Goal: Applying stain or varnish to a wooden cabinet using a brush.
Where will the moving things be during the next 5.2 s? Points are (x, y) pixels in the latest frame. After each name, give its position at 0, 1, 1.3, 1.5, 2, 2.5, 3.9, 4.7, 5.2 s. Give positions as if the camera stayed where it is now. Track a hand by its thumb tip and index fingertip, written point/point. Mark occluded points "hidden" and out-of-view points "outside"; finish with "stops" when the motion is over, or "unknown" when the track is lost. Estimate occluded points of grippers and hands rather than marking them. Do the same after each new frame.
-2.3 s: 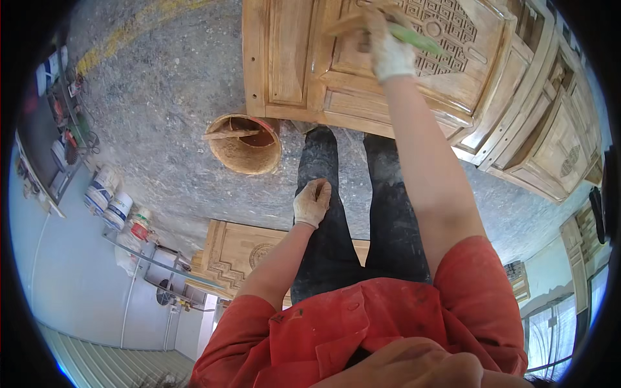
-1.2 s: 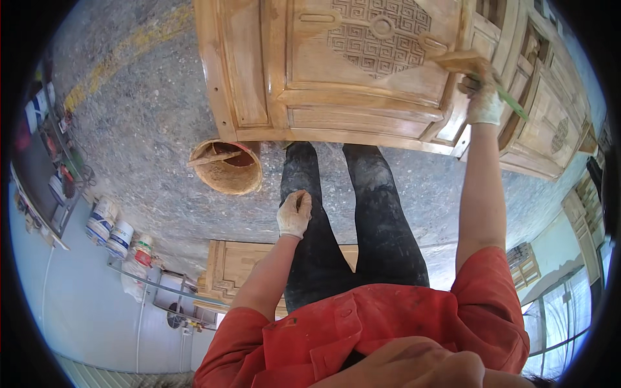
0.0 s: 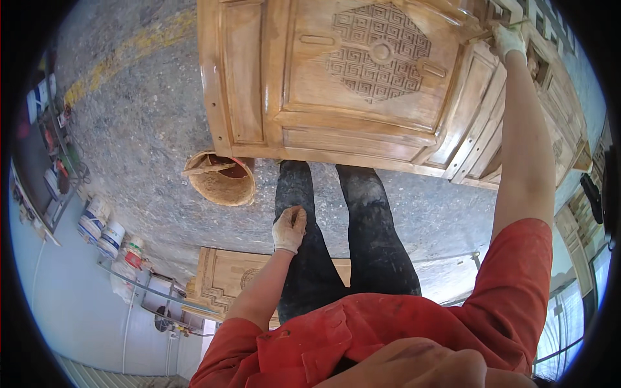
wide paintbrush with green handle: (497, 29) (478, 101) (486, 97) (453, 154) (317, 207) (300, 209) (321, 195) (312, 152) (299, 173)
stain-coated bucket with wire handle: (221, 178) (221, 178) (221, 178) (221, 178) (221, 178) (215, 178) (253, 210) (240, 189) (240, 190)
left hand: (304, 213)/(302, 210) (307, 217)/(306, 214) (264, 200)/(259, 196) (224, 185)/(216, 190) (225, 163)/(216, 164) (235, 176)/(226, 170) (226, 247)/(235, 258) (230, 219)/(233, 217) (267, 237)/(257, 213)
right hand: (486, 15)/(488, 22) (468, 89)/(465, 91) (477, 89)/(474, 83) (445, 146)/(445, 138) (313, 209)/(313, 196) (289, 210)/(290, 198) (315, 198)/(310, 191) (306, 150)/(308, 141) (295, 177)/(287, 172)

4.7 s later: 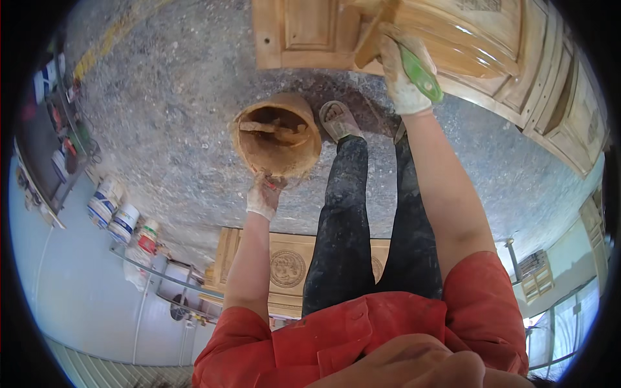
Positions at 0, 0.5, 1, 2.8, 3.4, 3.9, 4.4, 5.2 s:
wide paintbrush with green handle: (400, 50) (382, 78) (419, 72) (353, 102) (502, 133) (525, 58) (555, 35) (545, 110)
left hand: (263, 174)/(266, 172) (345, 158)/(332, 112) (516, 267)/(547, 205) (362, 223)/(358, 216) (377, 214)/(372, 208) (422, 213)/(416, 207) (426, 198)/(418, 192) (433, 183)/(426, 177)
right hand: (392, 47)/(394, 37) (374, 88)/(363, 79) (425, 66)/(414, 57) (352, 107)/(355, 98) (503, 125)/(502, 121) (535, 53)/(524, 46) (522, 0)/outside (538, 104)/(534, 94)

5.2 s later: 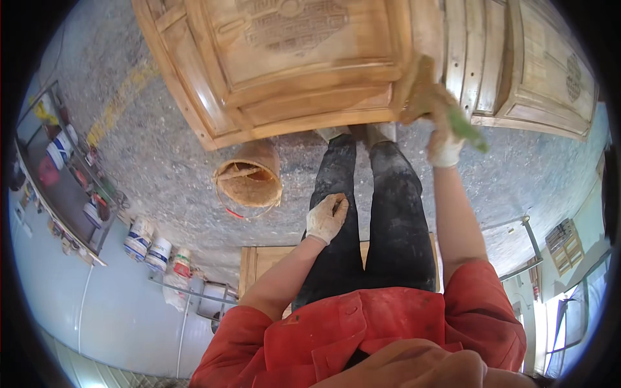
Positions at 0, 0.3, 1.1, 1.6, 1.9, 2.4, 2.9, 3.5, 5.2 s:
wide paintbrush with green handle: (441, 105) (446, 9) (454, 66) (455, 103) (420, 136) (457, 100) (464, 42) outside (278, 182)
left hand: (343, 205)/(341, 199) (360, 197)/(356, 192) (382, 194)/(377, 191) (383, 193)/(377, 190) (374, 194)/(370, 191) (375, 193)/(371, 190) (382, 193)/(377, 190) (386, 188)/(381, 185) (240, 207)/(241, 207)
right hand: (426, 103)/(422, 93) (441, 11)/(442, 14) outside (446, 101)/(444, 90) (424, 129)/(419, 129) (448, 93)/(448, 81) (458, 44)/(464, 32) outside (273, 185)/(275, 177)

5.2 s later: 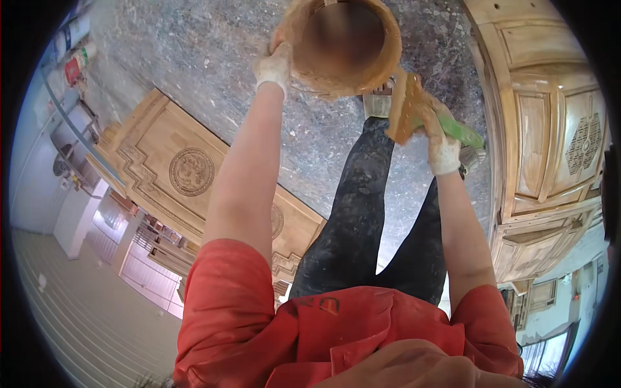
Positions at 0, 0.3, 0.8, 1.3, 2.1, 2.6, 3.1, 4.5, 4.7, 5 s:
wide paintbrush with green handle: (427, 114) (371, 53) (446, 132) (475, 208) (590, 222) (576, 218) (501, 236) (496, 239) (550, 236) (563, 228)
stain-coated bucket with wire handle: (340, 44) (343, 48) (454, 124) (485, 176) (485, 181) (486, 182) (477, 177) (472, 181) (470, 189) (464, 202)
left hand: (299, 51)/(285, 49) (371, 101)/(367, 99) (406, 152)/(401, 147) (448, 163)/(447, 162) (441, 163)/(443, 172) (441, 167)/(441, 173) (444, 163)/(443, 170) (443, 167)/(442, 170) (441, 177)/(438, 180) (432, 193)/(429, 194)
right hand: (425, 112)/(422, 101) (365, 52)/(367, 47) (439, 132)/(441, 122) (473, 212)/(474, 201) (588, 215)/(590, 210) (577, 215)/(582, 211) (499, 236)/(502, 234) (499, 237)/(507, 232) (546, 237)/(551, 234) (563, 228)/(564, 226)

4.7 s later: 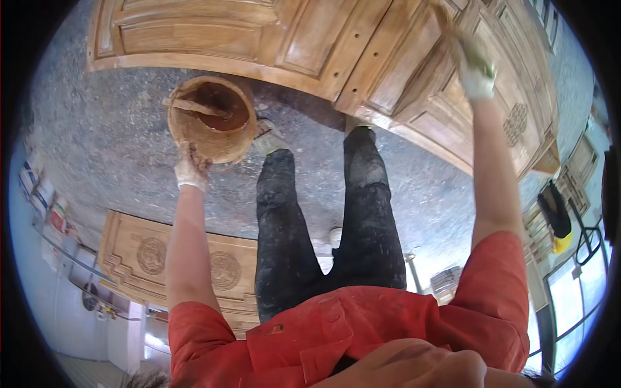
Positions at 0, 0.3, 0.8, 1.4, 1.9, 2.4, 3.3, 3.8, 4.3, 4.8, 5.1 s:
wide paintbrush with green handle: (461, 41) (473, 17) (393, 131) (387, 138) (402, 135) (467, 33) (390, 152) (296, 156) (342, 174) (416, 162) (485, 79)
stain-coated bucket with wire handle: (213, 119) (225, 134) (246, 146) (246, 145) (248, 141) (242, 143) (251, 141) (272, 193) (303, 190) (311, 193) (316, 168)
left hand: (186, 139)/(195, 142) (199, 156)/(206, 159) (232, 176)/(237, 173) (233, 176)/(235, 172) (231, 175)/(233, 174) (225, 177)/(227, 176) (239, 170)/(237, 164) (279, 242)/(281, 237) (287, 229)/(281, 225) (268, 260)/(275, 262) (285, 210)/(288, 212)
right hand: (456, 48)/(457, 36) (472, 16)/(472, 13) (390, 121)/(392, 119) (376, 135)/(376, 125) (403, 141)/(399, 134) (472, 25)/(469, 26) (384, 151)/(373, 142) (290, 168)/(289, 161) (345, 180)/(340, 172) (423, 164)/(411, 153) (492, 77)/(480, 65)

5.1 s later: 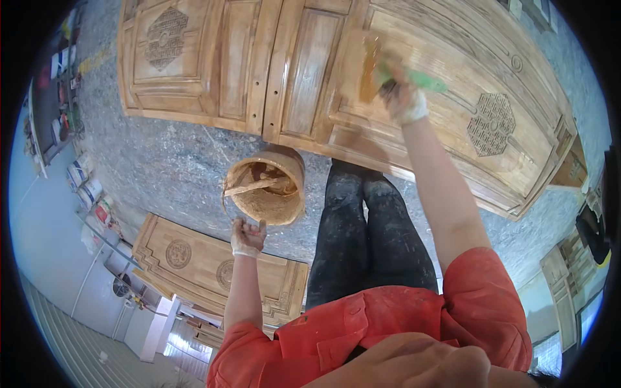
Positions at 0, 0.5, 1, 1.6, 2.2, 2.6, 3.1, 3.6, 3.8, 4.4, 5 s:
wide paintbrush with green handle: (390, 74) outside (397, 14) (522, 106) (561, 157) (510, 92) (419, 23) (511, 76) (546, 122) (537, 196) (500, 190)
stain-coated bucket with wire handle: (266, 187) (280, 171) (281, 175) stops
left hand: (238, 217)/(239, 219) (265, 197)/(268, 195) (272, 201)/(274, 197) (277, 207)/(278, 206) (394, 199)/(389, 197) (403, 210)/(398, 210) (366, 209)/(367, 208) (377, 210)/(375, 210) (390, 210)/(385, 210) (416, 225)/(410, 227) (387, 233)/(385, 232)
right hand: (392, 68)/(384, 61) outside (386, 7)/(393, 4) (526, 99)/(526, 100) (558, 151)/(556, 150) (509, 84)/(505, 82) (391, 8)/(388, 4) (516, 84)/(518, 80) (547, 125)/(547, 124) (538, 194)/(535, 188) (502, 180)/(502, 180)

